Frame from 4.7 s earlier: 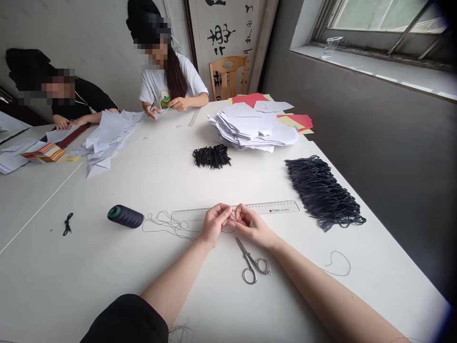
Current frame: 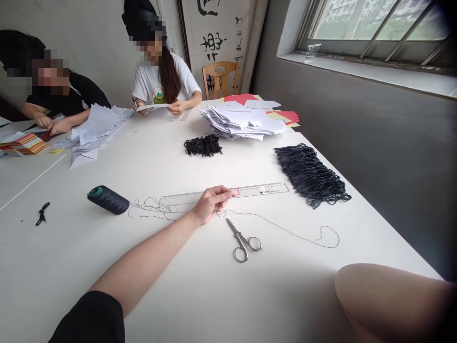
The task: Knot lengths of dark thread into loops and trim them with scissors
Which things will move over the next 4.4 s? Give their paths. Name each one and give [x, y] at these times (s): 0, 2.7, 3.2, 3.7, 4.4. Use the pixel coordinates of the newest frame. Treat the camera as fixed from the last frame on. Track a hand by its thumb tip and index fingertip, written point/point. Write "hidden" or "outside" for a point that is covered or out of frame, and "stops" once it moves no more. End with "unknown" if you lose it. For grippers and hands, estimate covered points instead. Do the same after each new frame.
loose length of dark thread: [293, 233] [293, 233] [292, 233] [280, 231] [236, 216]
left hand: [234, 194]/[233, 197] [236, 198]/[234, 200] [236, 199]/[234, 201] [213, 175]/[213, 177] [209, 174]/[209, 177]

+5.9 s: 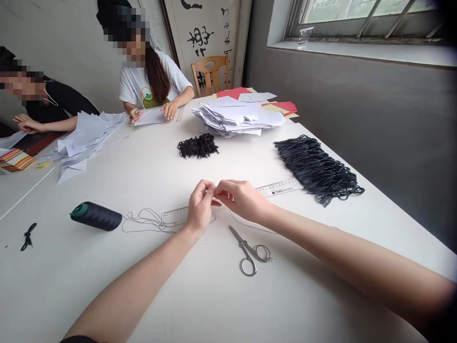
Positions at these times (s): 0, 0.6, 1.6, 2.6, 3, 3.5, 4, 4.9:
loose length of dark thread: [257, 228] [228, 218] [232, 218] [241, 220] [243, 221] [243, 221] [243, 223] [246, 197]
left hand: [217, 183]/[216, 193] [222, 191]/[222, 200] [228, 197]/[226, 207] [226, 200]/[227, 209] [228, 201]/[227, 209] [228, 197]/[228, 207] [230, 198]/[230, 207] [234, 204]/[231, 210]
right hand: [221, 196]/[219, 200] [229, 210]/[227, 206] [231, 207]/[235, 208] [231, 195]/[230, 202] [230, 197]/[232, 205] [230, 196]/[226, 198] [234, 189]/[236, 197] [269, 183]/[266, 187]

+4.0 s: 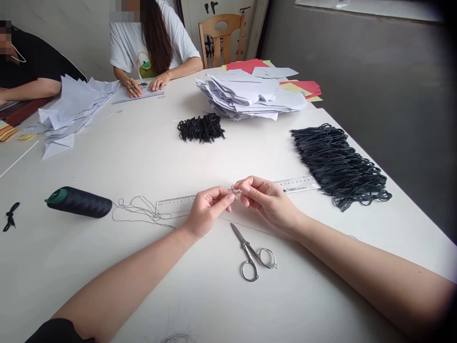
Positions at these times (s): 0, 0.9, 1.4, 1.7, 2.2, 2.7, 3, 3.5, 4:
loose length of dark thread: [250, 226] [256, 195] [240, 217] [253, 194] [255, 212] [281, 186] [255, 227] [279, 181] [289, 177]
long dark spool thread: [149, 212] [147, 216] [147, 217] [144, 219] [142, 228] [209, 224] [244, 228] [235, 209] [240, 214]
left hand: [237, 195]/[235, 204] [242, 204]/[235, 209] [242, 206]/[236, 212] [238, 214]/[236, 213] [255, 225]/[255, 222] [217, 228]/[220, 202] [259, 236]/[259, 223] [235, 225]/[228, 224] [237, 226]/[232, 231]
right hand: [243, 185]/[244, 194] [286, 180]/[281, 184] [241, 204]/[244, 211] [268, 181]/[268, 186] [274, 208]/[262, 215] [328, 173]/[317, 186] [276, 228]/[262, 234] [332, 157]/[327, 164] [354, 141]/[345, 148]

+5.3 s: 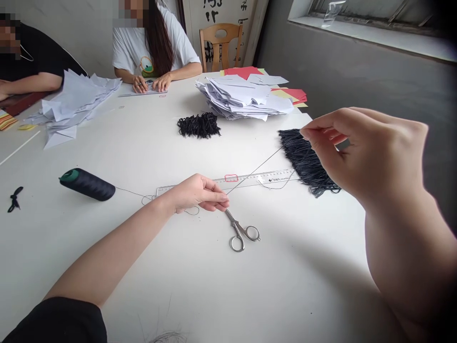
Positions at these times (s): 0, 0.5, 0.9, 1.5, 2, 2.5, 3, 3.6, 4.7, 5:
small metal scissors: [241, 231] [241, 231] [233, 226] [233, 219] [235, 213] [235, 212] [235, 211] [234, 211] [235, 213] [228, 231]
loose length of dark thread: [269, 158] [271, 152] [264, 160] [262, 162] stops
left hand: [233, 200]/[227, 203] [230, 195]/[225, 199] [228, 191]/[224, 196] stops
right hand: [317, 131]/[308, 136] [300, 139]/[296, 136] [241, 237]/[240, 236] [247, 224]/[244, 222] [231, 223]/[250, 221] [234, 221]/[249, 220] [234, 220]/[247, 219] [234, 220]/[246, 220] [240, 224]/[247, 224] [241, 233]/[236, 232]

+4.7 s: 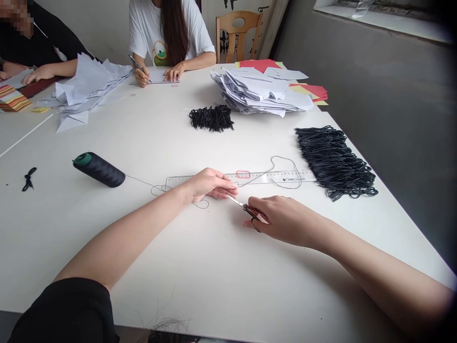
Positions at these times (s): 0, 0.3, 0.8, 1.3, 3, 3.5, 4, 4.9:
small metal scissors: [247, 210] [239, 227] [236, 220] stops
loose length of dark thread: [279, 157] [279, 157] [288, 158] [288, 157] [364, 228] [352, 239] [392, 226] [392, 226]
long dark spool thread: [241, 187] [241, 187] [243, 185] [244, 186] hidden hidden [197, 196] [234, 173]
left hand: [241, 186]/[237, 189] [242, 186]/[239, 189] [247, 180]/[246, 183] [249, 184]/[248, 187] unknown
right hand: [251, 221]/[259, 221] [252, 230]/[247, 229] [245, 190]/[242, 194] [243, 188]/[241, 196] [442, 223]/[432, 223] [410, 268]/[409, 266] [326, 210]/[320, 208] [248, 180]/[249, 185]

